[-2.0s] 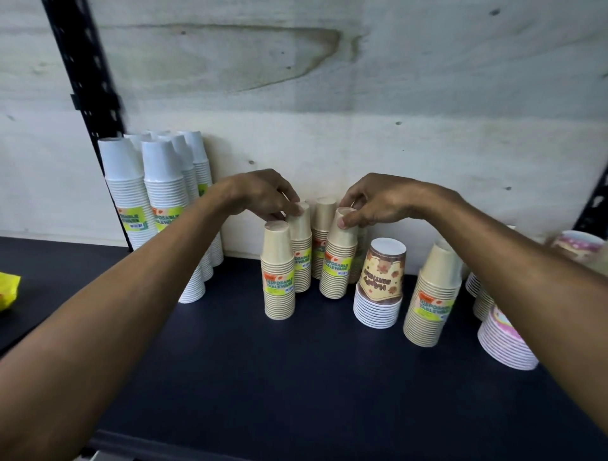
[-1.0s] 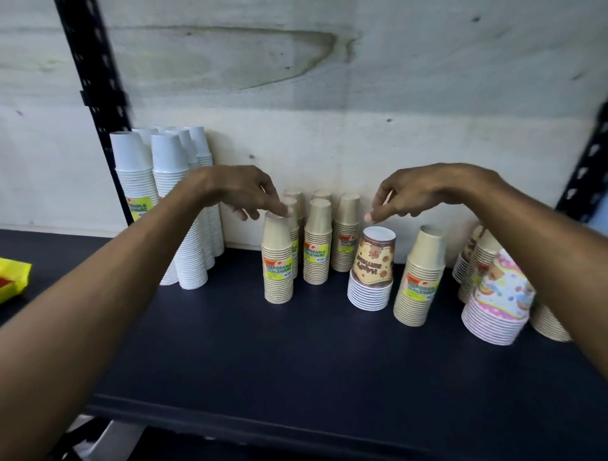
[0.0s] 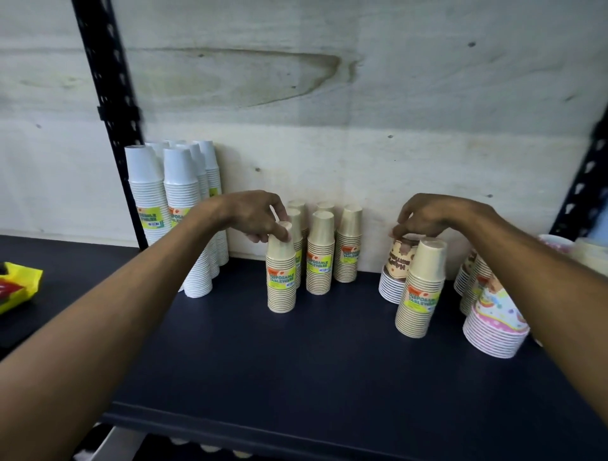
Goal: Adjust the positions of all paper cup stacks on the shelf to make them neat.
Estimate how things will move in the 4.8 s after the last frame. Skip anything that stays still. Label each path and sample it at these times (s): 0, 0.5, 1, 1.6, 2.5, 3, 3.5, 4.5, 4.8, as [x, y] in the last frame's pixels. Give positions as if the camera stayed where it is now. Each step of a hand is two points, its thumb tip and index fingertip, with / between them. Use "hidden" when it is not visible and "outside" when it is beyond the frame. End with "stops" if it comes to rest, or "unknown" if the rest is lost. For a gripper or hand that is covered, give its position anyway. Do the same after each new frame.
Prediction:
beige paper cup stack: [281, 268] [281, 268] [295, 269] [311, 267] [278, 264] [277, 264] [280, 264] stops
beige paper cup stack: [421, 289] [421, 289] [352, 267] [353, 260] [346, 267] [349, 257] [349, 257] [360, 237] [360, 237]
left hand: [290, 237]/[286, 220] [288, 244]/[286, 222] [302, 240]/[298, 219] [322, 242]/[317, 220] [288, 238]/[287, 220] [285, 238]/[285, 217] [290, 239]/[283, 220] [317, 202]/[310, 184] [394, 208]/[384, 195]
right hand: [388, 235]/[407, 234] [420, 265]/[416, 256] [344, 240]/[355, 228] [350, 238]/[352, 214] [340, 244]/[345, 225] [343, 236]/[348, 216] [344, 235]/[347, 214] [364, 212]/[374, 196] [444, 206]/[455, 198]

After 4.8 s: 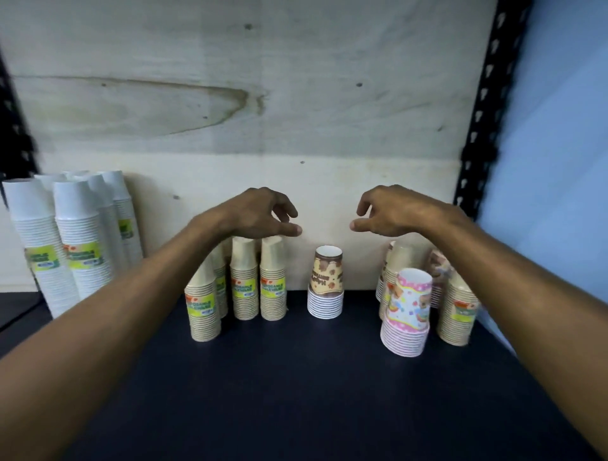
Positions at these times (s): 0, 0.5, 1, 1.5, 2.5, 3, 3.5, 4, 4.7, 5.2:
beige paper cup stack: [395, 276] [395, 276] [401, 264] [355, 200] [239, 293] stops
beige paper cup stack: [460, 309] [467, 298] [472, 286] [434, 192] [260, 299] [255, 298] [257, 299] [256, 293] [252, 313] [252, 313]
left hand: [303, 229]/[296, 217] [429, 241]/[415, 231] [416, 236]/[405, 223] [367, 155]/[357, 146] [247, 258]/[251, 241] [248, 268]/[247, 244] [179, 298]/[154, 290] [210, 340]/[214, 287] [186, 329]/[179, 282] [189, 330]/[188, 313]
right hand: [347, 224]/[360, 216] [452, 257]/[480, 260] [460, 253]/[476, 258] [437, 143]/[447, 147] [258, 255]/[284, 253] [266, 298]/[282, 278] [267, 326]/[274, 307] [262, 335]/[271, 293] [292, 299]/[311, 281] [399, 239]/[414, 223]

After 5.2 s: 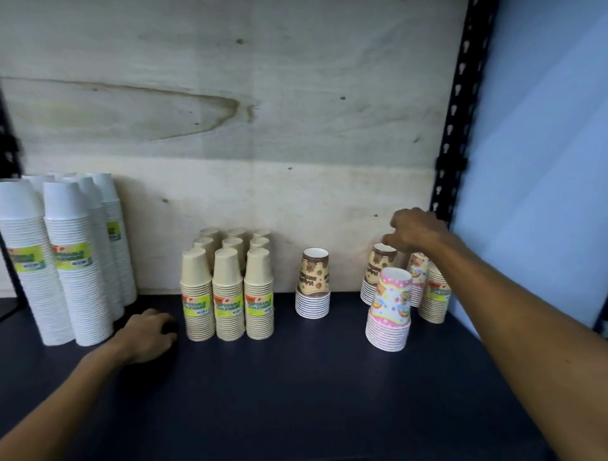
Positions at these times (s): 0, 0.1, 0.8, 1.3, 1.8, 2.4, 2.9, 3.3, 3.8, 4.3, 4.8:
brown birthday cup stack: [313, 283] [313, 283] [313, 283] [313, 283] [313, 283] [313, 283] [313, 283] [313, 283] [316, 282] [329, 276] [333, 272]
beige paper cup stack: [436, 292] [436, 288] [440, 249] [301, 244] [219, 316] [220, 316] [224, 304] stops
brown birthday cup stack: [377, 273] [377, 273] [377, 273] [377, 273] [377, 273] [377, 273] [377, 273] [377, 273] [378, 269] [366, 266] [369, 262]
left hand: [176, 333]/[175, 316] [179, 328]/[177, 313] [179, 325]/[175, 318] [177, 326]/[178, 314] [175, 326]/[178, 314] [167, 327]/[171, 312] [173, 216]/[184, 212] [307, 238]/[303, 225] [328, 265]/[316, 241] [338, 271]/[330, 245] [341, 265]/[334, 241]
right hand: [381, 241]/[395, 227] [401, 255]/[416, 236] [432, 217]/[436, 203] [290, 192]/[288, 171] [196, 277]/[201, 253] [193, 279]/[215, 251] [315, 244]/[321, 239] [368, 266]/[384, 271] [377, 252]/[387, 250] [358, 258]/[366, 249] [360, 257]/[365, 248]

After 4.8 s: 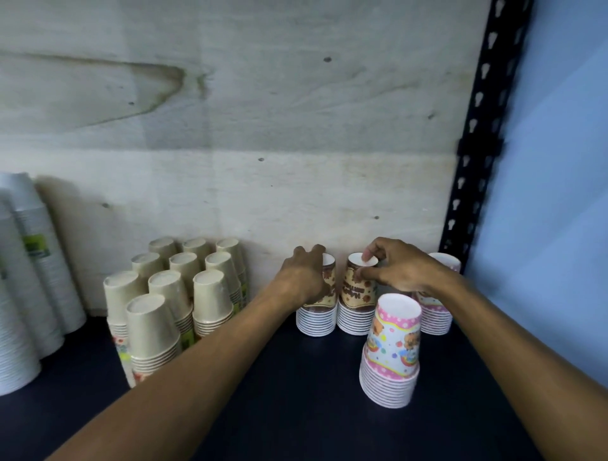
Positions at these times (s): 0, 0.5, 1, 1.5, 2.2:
pink patterned cup stack: [391, 350] [391, 350] [386, 350] [322, 336] [327, 325]
pink patterned cup stack: [437, 298] [436, 298] [432, 304] [387, 337] [374, 330]
left hand: [329, 285]/[322, 250] [411, 289]/[382, 274] [416, 335]/[390, 306] [344, 322]/[324, 284] [342, 376]/[307, 294]
right hand: [354, 273]/[362, 260] [414, 263]/[425, 252] [419, 288]/[426, 266] [382, 322]/[382, 289] [379, 374]/[366, 312]

